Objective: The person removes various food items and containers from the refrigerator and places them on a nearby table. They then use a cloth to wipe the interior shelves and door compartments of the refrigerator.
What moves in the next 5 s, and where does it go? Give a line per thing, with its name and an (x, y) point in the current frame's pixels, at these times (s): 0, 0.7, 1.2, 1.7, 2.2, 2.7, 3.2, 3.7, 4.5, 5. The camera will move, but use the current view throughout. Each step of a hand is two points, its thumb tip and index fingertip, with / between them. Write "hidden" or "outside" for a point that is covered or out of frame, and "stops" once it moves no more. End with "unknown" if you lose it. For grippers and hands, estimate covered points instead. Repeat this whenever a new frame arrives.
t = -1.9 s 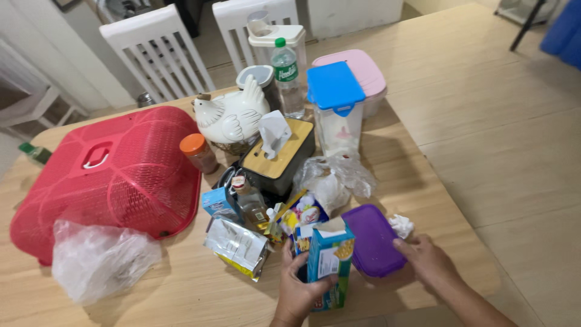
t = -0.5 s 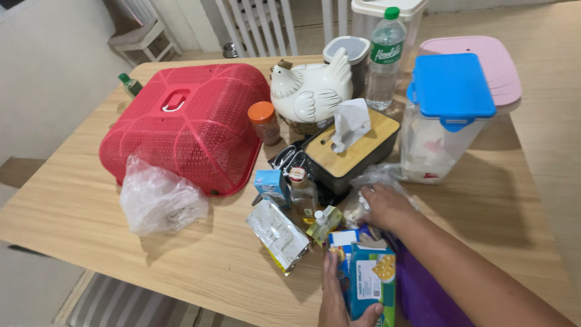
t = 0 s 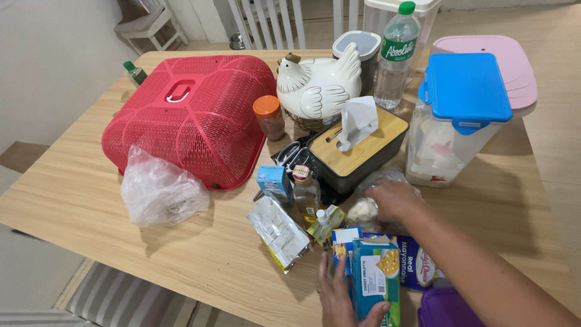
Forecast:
teal and blue snack boxes: (372, 275) (399, 255) (401, 262) (358, 235) (358, 235) (358, 235) (358, 235) (376, 235) (398, 229) (393, 235)
purple lidded container: (449, 311) (449, 311) (449, 311) (449, 311) (449, 311) (449, 311) (449, 311) (449, 311) (474, 259) (466, 242)
crumpled white tissue: (386, 184) (421, 162) (388, 155) (243, 190) (138, 216) (147, 218) (147, 218) (147, 218) hidden hidden
plastic bag of white food: (377, 202) (402, 170) (351, 168) (165, 228) (103, 242) (128, 209) (121, 199) (121, 199) hidden hidden
left hand: (386, 302)/(335, 257) (410, 269)/(371, 226) (386, 260)/(366, 224) (169, 241)/(191, 209) (122, 235)/(129, 220) (136, 189)/(130, 192) (166, 195)/(125, 201) (383, 265)/(369, 213) (420, 290)/(433, 259) (443, 288)/(448, 254)
right hand: (380, 220)/(367, 198) (397, 179)/(419, 148) (353, 183)/(375, 138) (172, 252)/(173, 206) (100, 243)/(108, 204) (183, 218)/(181, 198) (217, 220)/(210, 207) (406, 255)/(401, 236) (452, 245)/(458, 231) (457, 257)/(463, 239)

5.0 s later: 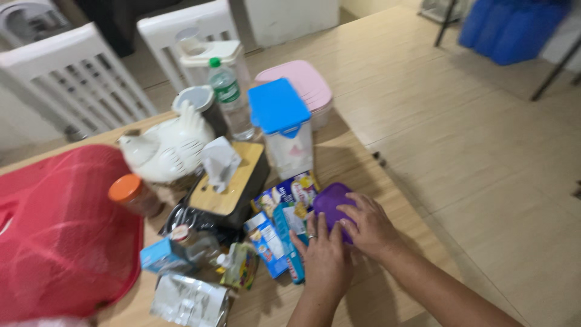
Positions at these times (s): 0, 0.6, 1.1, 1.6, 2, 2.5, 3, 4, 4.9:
teal and blue snack boxes: (287, 236) (311, 248) hidden hidden hidden hidden hidden hidden hidden
purple lidded container: (338, 209) (357, 218) (357, 218) hidden hidden hidden hidden hidden hidden
left hand: (346, 251)/(336, 224) (482, 260)/(488, 214) outside unknown
right hand: (344, 222)/(341, 206) (489, 247)/(486, 222) outside unknown

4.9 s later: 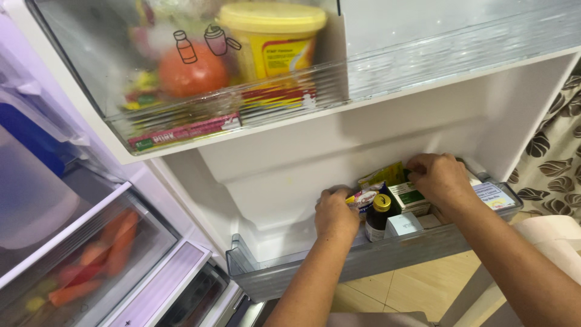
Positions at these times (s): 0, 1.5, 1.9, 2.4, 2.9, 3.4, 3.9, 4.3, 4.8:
blue mayonnaise and yellow-green sachets: (368, 193) (367, 187) (370, 186) (366, 183) (350, 182) (312, 193) (204, 282) outside hidden
small dark bottle with gold cap: (380, 218) (380, 218) (380, 218) (380, 218) (368, 215) (358, 196) (281, 255) outside outside
left hand: (355, 212)/(351, 194) (352, 199)/(353, 187) (356, 201)/(357, 183) (357, 196)/(358, 190) (335, 186)/(333, 176) (287, 195)/(286, 189) (175, 287)/(175, 280) outside unknown
right hand: (413, 176)/(411, 166) (447, 150)/(441, 145) (460, 164)/(462, 162) (395, 180)/(386, 174) (363, 209)/(373, 192) (347, 180)/(360, 164) (264, 226)/(279, 207) outside/(101, 325) outside

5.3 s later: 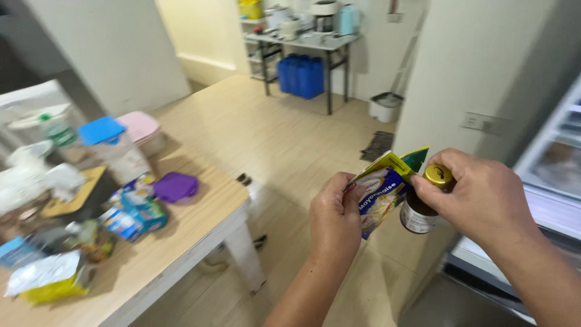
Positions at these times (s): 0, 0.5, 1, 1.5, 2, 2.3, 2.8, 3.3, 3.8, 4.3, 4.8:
blue mayonnaise and yellow-green sachets: (379, 193) (232, 201) (133, 224) (96, 225) (94, 218) (106, 224) (105, 224) (103, 228) (116, 225) stops
small dark bottle with gold cap: (424, 202) (278, 207) (190, 218) (160, 212) (163, 200) stops
small green citrus fruit: hidden hidden hidden hidden hidden hidden (193, 229) (189, 232) (189, 236) (159, 230) (159, 230)
left hand: (358, 187)/(359, 184) (245, 208)/(244, 207) (151, 245)/(151, 247) (129, 247)/(129, 246) (144, 249)/(116, 230) (166, 256)/(137, 239) (171, 254)/(151, 236) (189, 251)/(188, 239) (196, 250)/(194, 245) (218, 232)/(208, 208) (324, 199)/(315, 165)
right hand: (416, 183)/(436, 176) (274, 196)/(285, 185) (196, 215)/(206, 206) (179, 213)/(189, 204) (188, 202)/(197, 193) (192, 207)/(201, 186) (207, 240)/(209, 228) (206, 245)/(203, 230) (208, 250)/(205, 231) (234, 232)/(228, 217) (345, 203)/(352, 178)

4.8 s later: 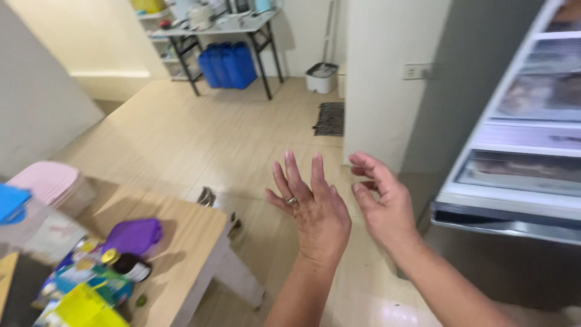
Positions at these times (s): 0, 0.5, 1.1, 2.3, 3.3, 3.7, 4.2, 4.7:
left hand: (331, 191)/(314, 156) outside outside outside unknown
right hand: (356, 187)/(355, 157) outside outside unknown

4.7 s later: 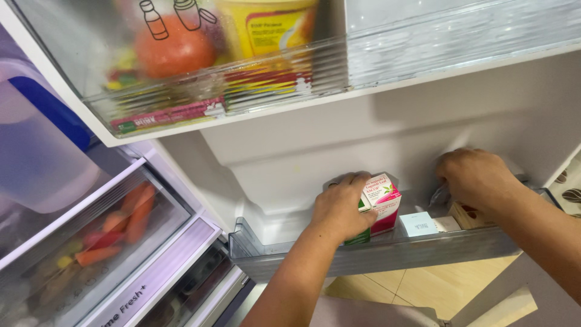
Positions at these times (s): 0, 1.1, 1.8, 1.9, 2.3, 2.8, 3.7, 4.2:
pink and green medicine boxes: (377, 204) (270, 233) hidden hidden hidden hidden hidden hidden
silver and blue sachet: (439, 193) (338, 228) hidden hidden hidden hidden hidden hidden
left hand: (374, 214)/(368, 176) (300, 248)/(265, 190) outside unknown
right hand: (456, 182)/(444, 179) (349, 177)/(342, 170) outside outside unknown

